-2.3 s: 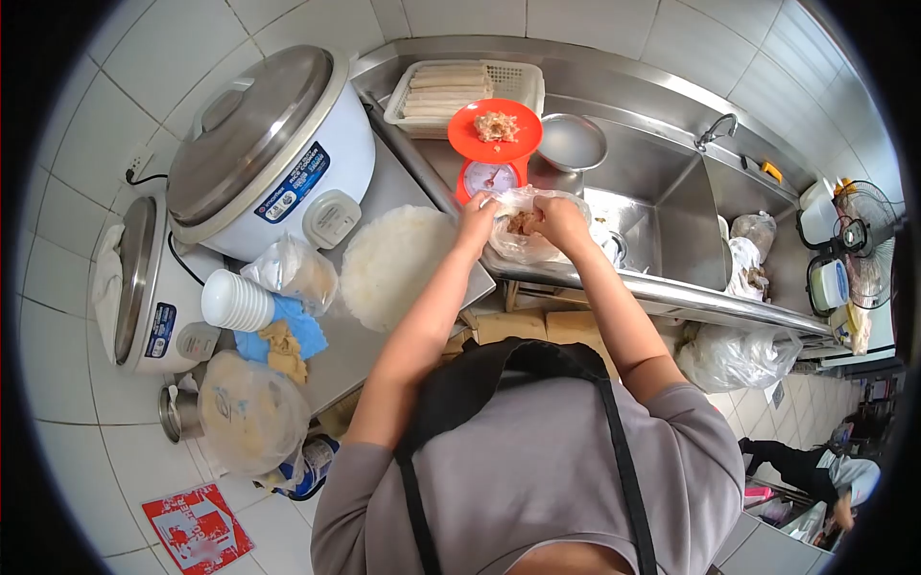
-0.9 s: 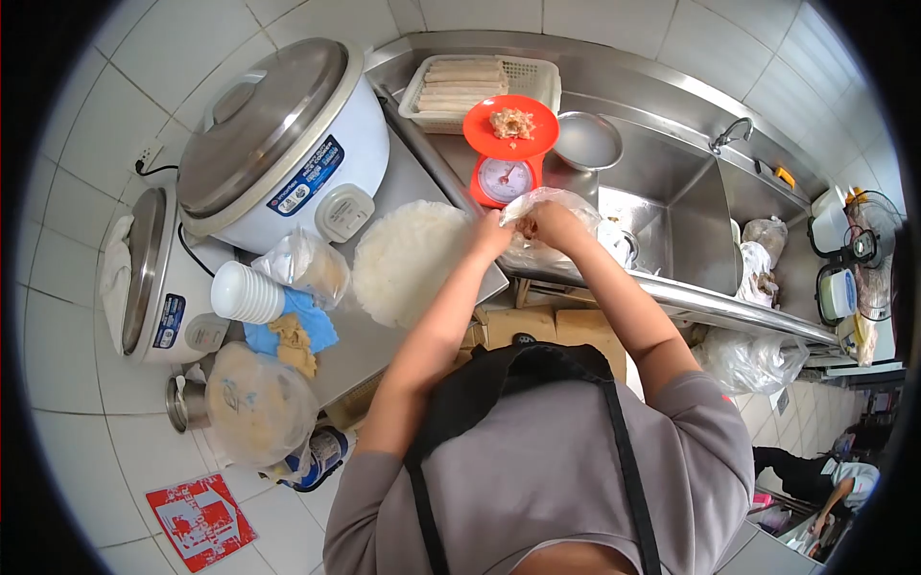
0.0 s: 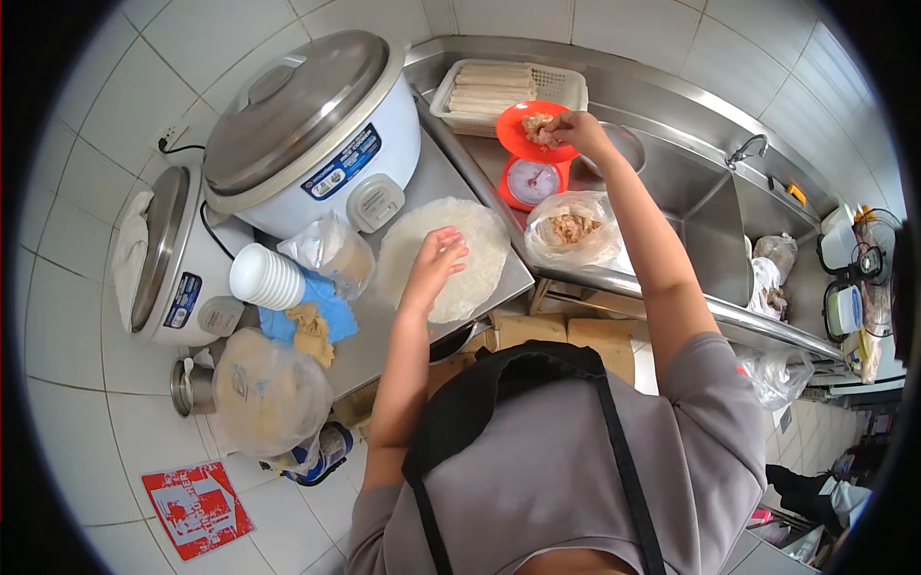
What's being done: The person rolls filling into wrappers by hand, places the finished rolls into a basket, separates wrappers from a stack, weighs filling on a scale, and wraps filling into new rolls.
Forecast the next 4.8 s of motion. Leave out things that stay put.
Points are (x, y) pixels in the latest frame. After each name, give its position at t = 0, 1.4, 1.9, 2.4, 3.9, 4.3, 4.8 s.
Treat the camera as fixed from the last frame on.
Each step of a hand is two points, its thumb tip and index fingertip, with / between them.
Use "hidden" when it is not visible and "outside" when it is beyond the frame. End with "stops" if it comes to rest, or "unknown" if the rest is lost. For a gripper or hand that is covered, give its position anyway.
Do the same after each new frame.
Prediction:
left hand: (458, 241)/(454, 229) (391, 275)/(400, 269) (396, 268)/(404, 261) (398, 271)/(405, 264) (392, 274)/(399, 268) (383, 278)/(392, 273) (376, 292)/(384, 285)
right hand: (549, 136)/(551, 132) (564, 239)/(557, 227) (562, 225)/(556, 220) (572, 237)/(569, 237) (558, 106)/(546, 103) (552, 148)/(513, 121) (547, 156)/(524, 142)

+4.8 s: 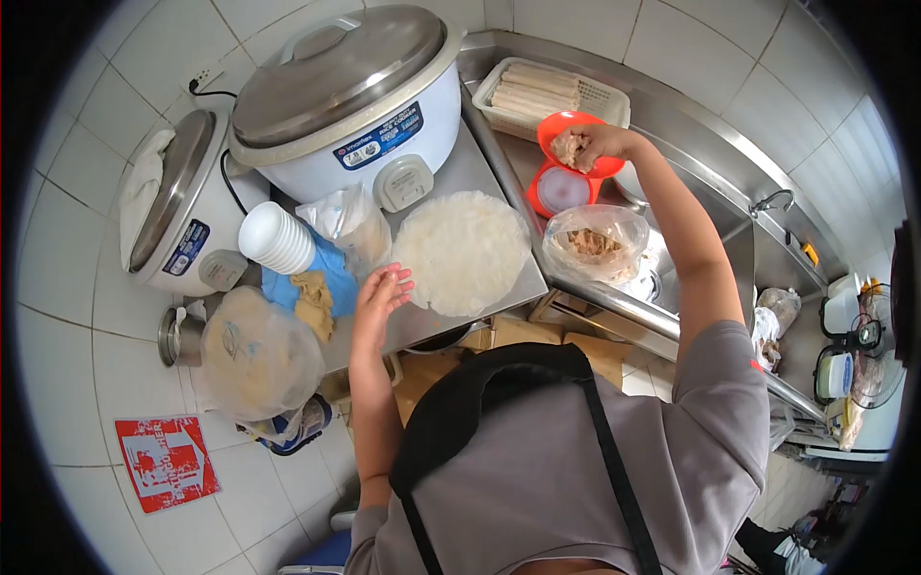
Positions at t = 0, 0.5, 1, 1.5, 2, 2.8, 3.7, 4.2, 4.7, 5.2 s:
portion of shredded meat filling: (568, 148) (458, 247) (461, 248) (462, 246) (454, 249) (447, 253) (448, 257) (447, 252) (457, 249) (462, 244)
left hand: (391, 274)/(399, 268) (425, 269)/(422, 258) (460, 252)/(459, 247) (446, 250)/(447, 242) (444, 259)/(438, 243) (439, 263)/(437, 250) (434, 267)/(431, 255) (448, 262)/(443, 253) (449, 257)/(446, 250) (460, 249)/(457, 243)
right hand: (585, 171)/(564, 152) (475, 253)/(441, 248) (472, 247)/(461, 238) (479, 224)/(465, 216) (466, 268)/(456, 236) (458, 266)/(449, 250) (459, 261)/(449, 250) (455, 255)/(451, 251) (459, 254)/(449, 236) (470, 258)/(463, 244)

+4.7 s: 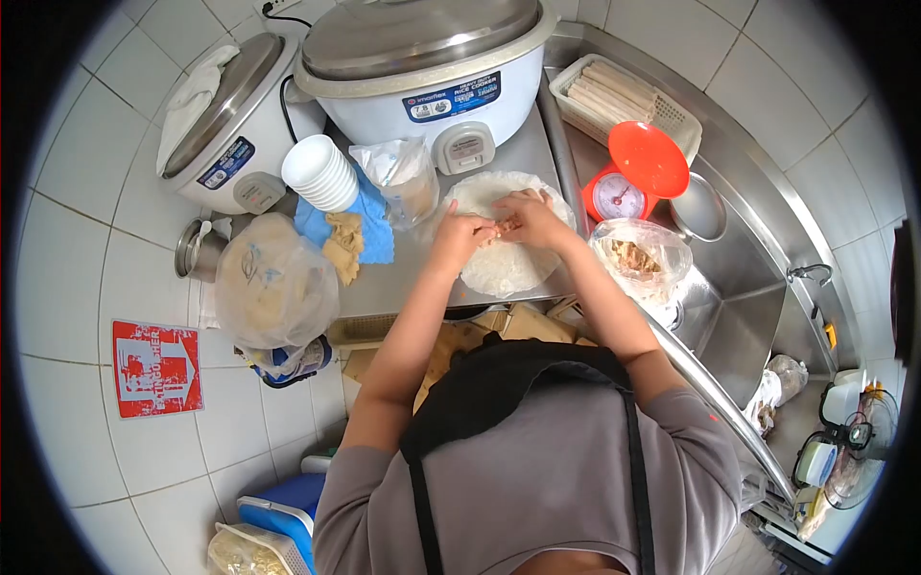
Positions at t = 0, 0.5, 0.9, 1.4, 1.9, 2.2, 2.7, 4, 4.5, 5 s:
portion of shredded meat filling: (502, 227) (509, 223) (522, 224) (534, 221) (540, 222) (540, 218) (542, 217) (523, 224) (504, 229) (479, 233)
left hand: (493, 233)/(492, 225) (507, 228)/(504, 222) (520, 233)/(518, 227) (537, 220)/(536, 219) (534, 217)/(531, 216) (540, 226)/(532, 215) (548, 228)/(544, 212) (517, 239)/(512, 224) (499, 246)/(492, 225) (466, 243)/(466, 225)
right hand: (503, 233)/(498, 212) (513, 240)/(509, 224) (527, 236)/(525, 222) (542, 225)/(539, 213) (555, 233)/(550, 210) (551, 222)/(549, 215) (553, 224)/(555, 214) (539, 233)/(530, 218) (511, 237)/(509, 229) (482, 241)/(481, 231)

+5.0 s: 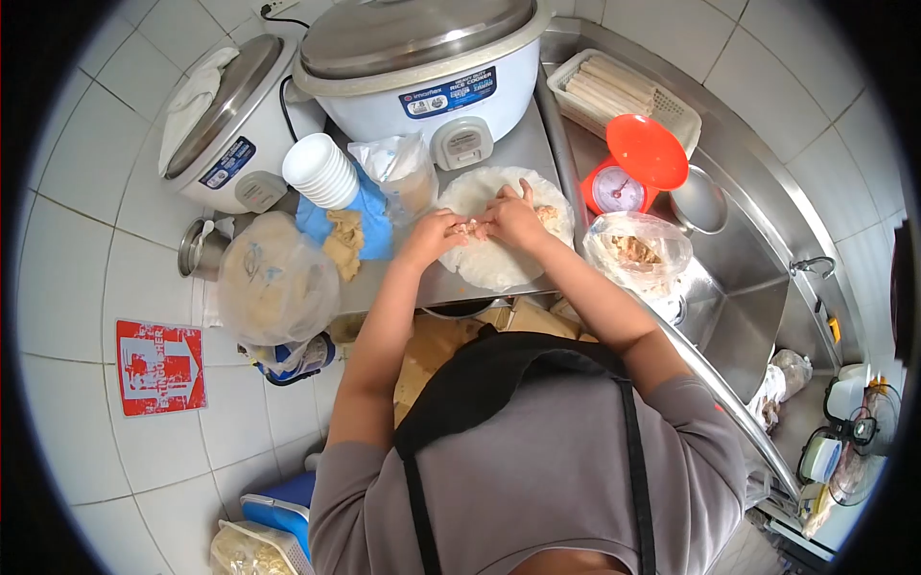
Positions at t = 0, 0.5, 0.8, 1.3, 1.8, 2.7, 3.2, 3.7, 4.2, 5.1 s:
round white spring roll wrapper: (502, 229) (502, 229) (502, 229) (502, 229) (502, 229) (496, 214) (496, 193) (502, 204) (501, 210) (500, 217)
portion of shredded meat filling: (478, 227) (498, 226) (507, 224) (515, 222) (518, 221) (495, 227) hidden hidden hidden hidden
left hand: (465, 237)/(465, 219) (464, 230)/(466, 219) (487, 241)/(488, 215) (504, 213)/(489, 179) (488, 203)/(489, 172) (512, 252)/(507, 245) (468, 190)/(471, 183) (485, 183)/(472, 189) (469, 171)/(478, 193) (490, 194)/(481, 202)
right hand: (481, 235)/(480, 225) (524, 203)/(521, 191) (533, 231)/(528, 209) (534, 211)/(532, 200) (560, 200)/(559, 194) (542, 235)/(540, 229) (523, 184)/(514, 178) (484, 227)/(482, 219) (457, 260)/(454, 247) (523, 241)/(514, 222)

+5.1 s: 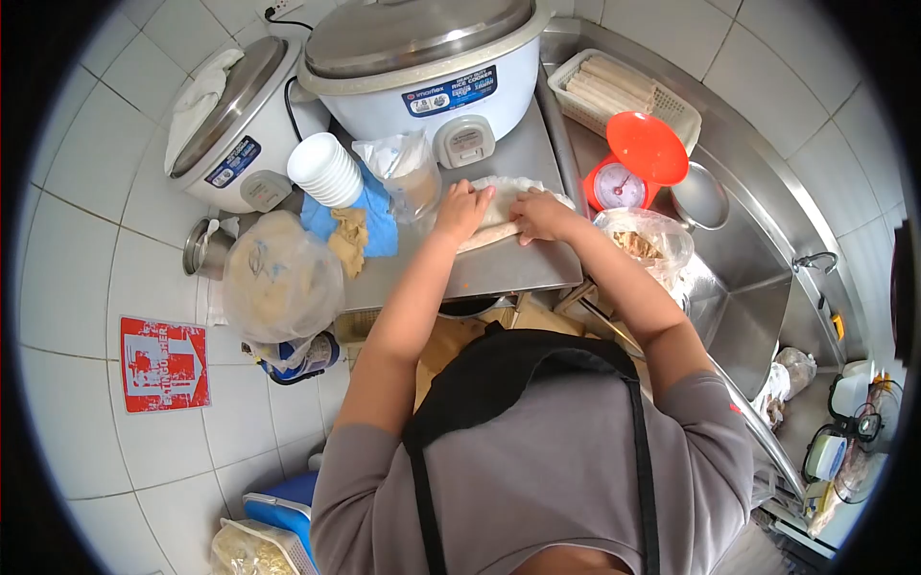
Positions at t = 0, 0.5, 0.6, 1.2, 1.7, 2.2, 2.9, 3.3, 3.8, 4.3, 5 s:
left hand: (492, 191)/(484, 200) (512, 246)/(510, 228) (510, 252)/(508, 231) (479, 208)/(481, 201) (479, 194)/(479, 199) (481, 257)/(483, 243) (485, 241)/(484, 225) (491, 227)/(490, 213) (492, 235)/(491, 218) (469, 243)/(466, 222) (462, 248)/(457, 233)
right hand: (526, 238)/(516, 219) (521, 241)/(516, 230) (524, 243)/(517, 231) (485, 257)/(477, 239) (468, 267)/(457, 248) (525, 246)/(522, 235) (504, 231)/(500, 228) (505, 222)/(504, 219) (509, 221)/(507, 219) (522, 230)/(514, 211) (696, 203)/(703, 219)

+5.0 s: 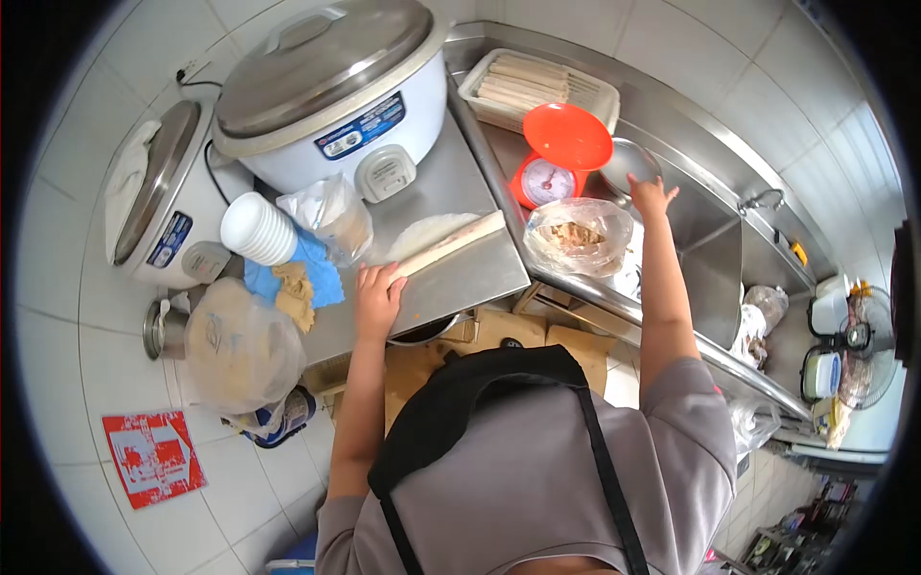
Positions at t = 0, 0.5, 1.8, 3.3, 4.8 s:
round white spring roll wrapper: (443, 244) (431, 254) (429, 235) (448, 189) (374, 278)
left hand: (404, 279)/(396, 265) (404, 282)/(394, 271) (425, 245)/(421, 231) (478, 171)/(464, 160) (416, 222)/(403, 210)
right hand: (628, 178)/(638, 191) (412, 249)/(427, 237) (434, 232)/(435, 228) (467, 193)/(457, 167) (366, 212)/(350, 208)

